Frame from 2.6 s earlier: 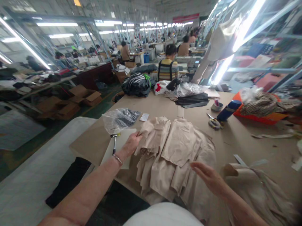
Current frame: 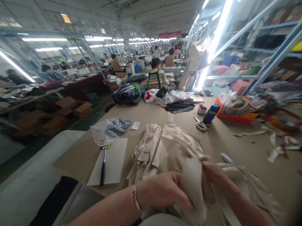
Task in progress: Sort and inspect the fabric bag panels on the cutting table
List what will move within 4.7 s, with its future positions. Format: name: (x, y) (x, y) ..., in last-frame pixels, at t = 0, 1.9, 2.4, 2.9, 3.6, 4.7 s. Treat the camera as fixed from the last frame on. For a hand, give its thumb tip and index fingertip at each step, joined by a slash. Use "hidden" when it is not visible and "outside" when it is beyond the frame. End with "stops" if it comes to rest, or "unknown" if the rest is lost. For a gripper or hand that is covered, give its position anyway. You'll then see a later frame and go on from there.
beige fabric bag panel: (188, 176) outside stops
beige fabric bag panel: hidden (186, 178) (203, 176) (193, 179) (192, 174) (188, 173)
left hand: (192, 205)/(198, 196) (180, 170)/(183, 170) (190, 167)/(188, 169) (188, 160)/(194, 167) (187, 163)/(192, 159) (197, 190)/(201, 186)
right hand: (190, 163)/(189, 161) (181, 168)/(182, 169) unknown

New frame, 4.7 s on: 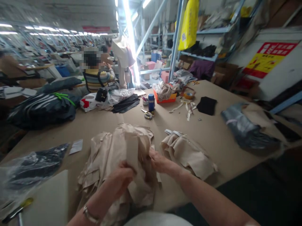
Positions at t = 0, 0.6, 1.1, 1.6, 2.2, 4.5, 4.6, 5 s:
beige fabric bag panel: (138, 164) (145, 166) (154, 168) (173, 146) (185, 158) stops
beige fabric bag panel: hidden hidden hidden hidden (144, 176) hidden (135, 197) (130, 170)

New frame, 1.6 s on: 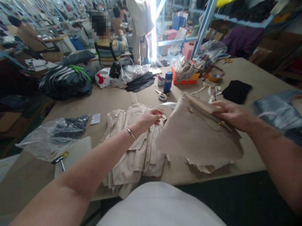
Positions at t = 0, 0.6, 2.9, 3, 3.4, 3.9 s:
beige fabric bag panel: (201, 131) (215, 145) (215, 145) (215, 145) (215, 145) hidden
beige fabric bag panel: hidden (156, 153) hidden (152, 171) (150, 146) (198, 134)
left hand: (162, 118)/(163, 117) (145, 146)/(146, 146) unknown
right hand: (212, 114)/(209, 109) (158, 140)/(156, 137) unknown

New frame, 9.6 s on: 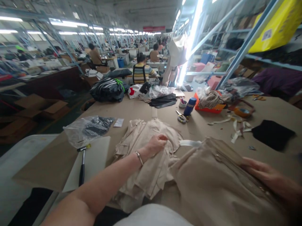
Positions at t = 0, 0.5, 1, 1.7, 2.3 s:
beige fabric bag panel: (150, 154) (153, 151) (140, 144) (126, 150) (127, 153)
left hand: (165, 144)/(168, 142) (151, 155)/(150, 152) (126, 138)/(127, 138) (132, 152)/(132, 145) (124, 162)/(128, 160)

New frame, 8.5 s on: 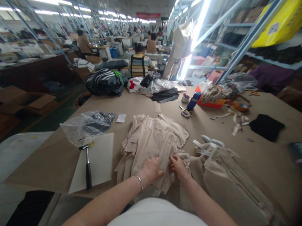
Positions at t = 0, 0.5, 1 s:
beige fabric bag panel: (158, 157) (149, 154) (149, 156)
left hand: (163, 169)/(159, 163) (144, 153)/(146, 153) (145, 154)/(147, 155)

